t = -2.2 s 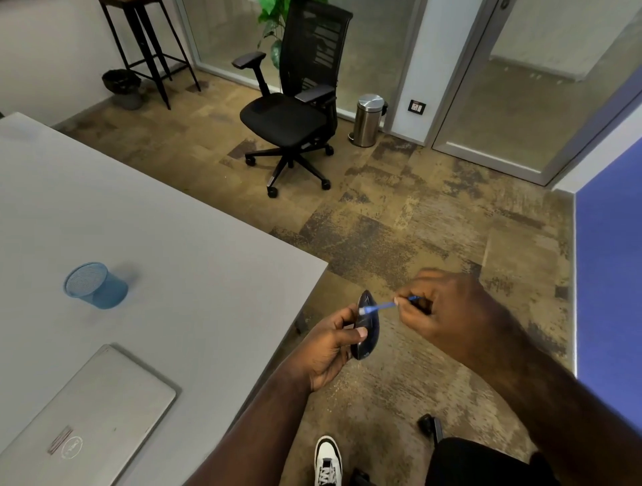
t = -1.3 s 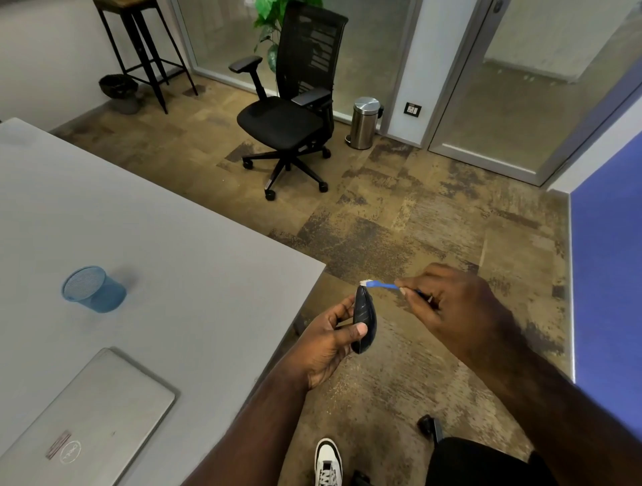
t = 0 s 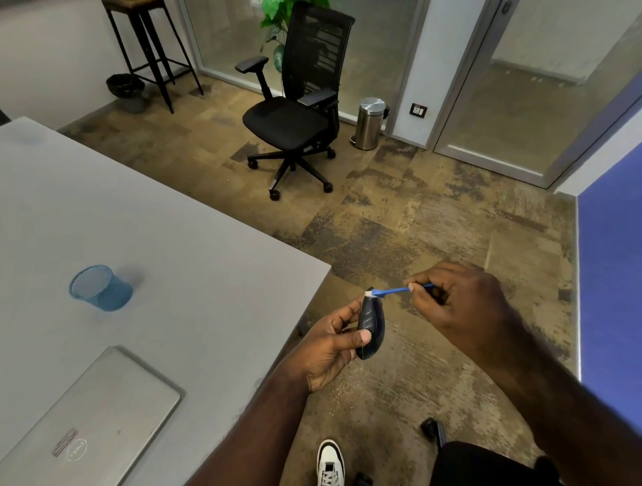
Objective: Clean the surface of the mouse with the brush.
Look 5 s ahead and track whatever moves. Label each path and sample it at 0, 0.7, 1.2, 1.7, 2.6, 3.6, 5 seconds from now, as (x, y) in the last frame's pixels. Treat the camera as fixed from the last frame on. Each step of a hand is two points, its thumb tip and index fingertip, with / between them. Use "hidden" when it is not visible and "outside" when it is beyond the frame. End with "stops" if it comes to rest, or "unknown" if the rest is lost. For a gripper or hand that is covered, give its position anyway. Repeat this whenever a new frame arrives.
black computer mouse: (372, 324) (363, 319) (353, 315) (346, 314) (331, 305) (337, 299) (253, 300)
small blue cleaning brush: (397, 291) (395, 282) (388, 299) (380, 295) (376, 308) (371, 278) (296, 286)
left hand: (370, 336)/(374, 303) (357, 329)/(372, 305) (345, 318)/(365, 301) (336, 315)/(361, 304) (320, 306)/(349, 293) (325, 299)/(345, 286) (240, 303)/(264, 285)
right hand: (413, 286)/(405, 281) (414, 287)/(405, 277) (398, 305)/(389, 299) (397, 295)/(387, 288) (392, 311)/(381, 304) (390, 286)/(383, 277) (309, 277)/(300, 276)

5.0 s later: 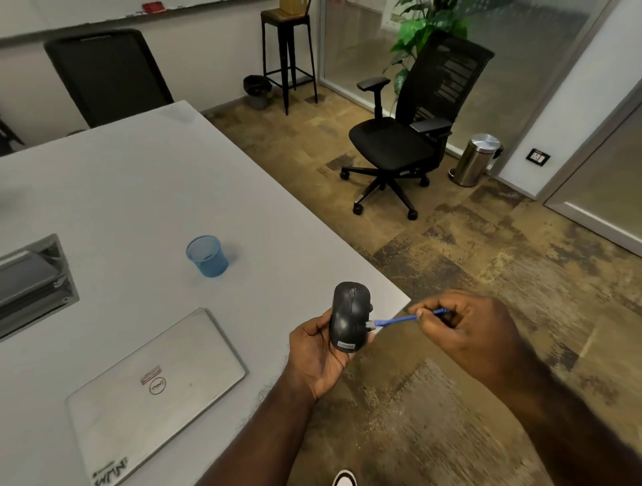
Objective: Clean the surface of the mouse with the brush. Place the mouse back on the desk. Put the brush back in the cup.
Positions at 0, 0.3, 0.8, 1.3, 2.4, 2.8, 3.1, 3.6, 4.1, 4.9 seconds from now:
black computer mouse: (350, 317) (291, 314) (250, 318) (261, 316) (266, 310) stops
small blue cleaning brush: (403, 320) (342, 285) (272, 286) (269, 293) (267, 292) (267, 294) (272, 286) (240, 250) (201, 245) hidden
left hand: (336, 315)/(359, 304) (285, 313)/(297, 303) (245, 316)/(249, 309) (255, 319)/(255, 317) (263, 313)/(261, 315) (263, 315)/(261, 317) (254, 313)/(249, 318) (187, 323)/(180, 315) (168, 322)/(139, 310) (151, 329)/(122, 321)
right hand: (419, 315)/(411, 311) (363, 303)/(352, 290) (276, 304)/(270, 308) (278, 306)/(273, 311) (277, 299)/(277, 306) (278, 301)/(275, 306) (281, 293)/(280, 299) (249, 250)/(251, 251) (206, 237)/(207, 237) (204, 247)/(207, 248)

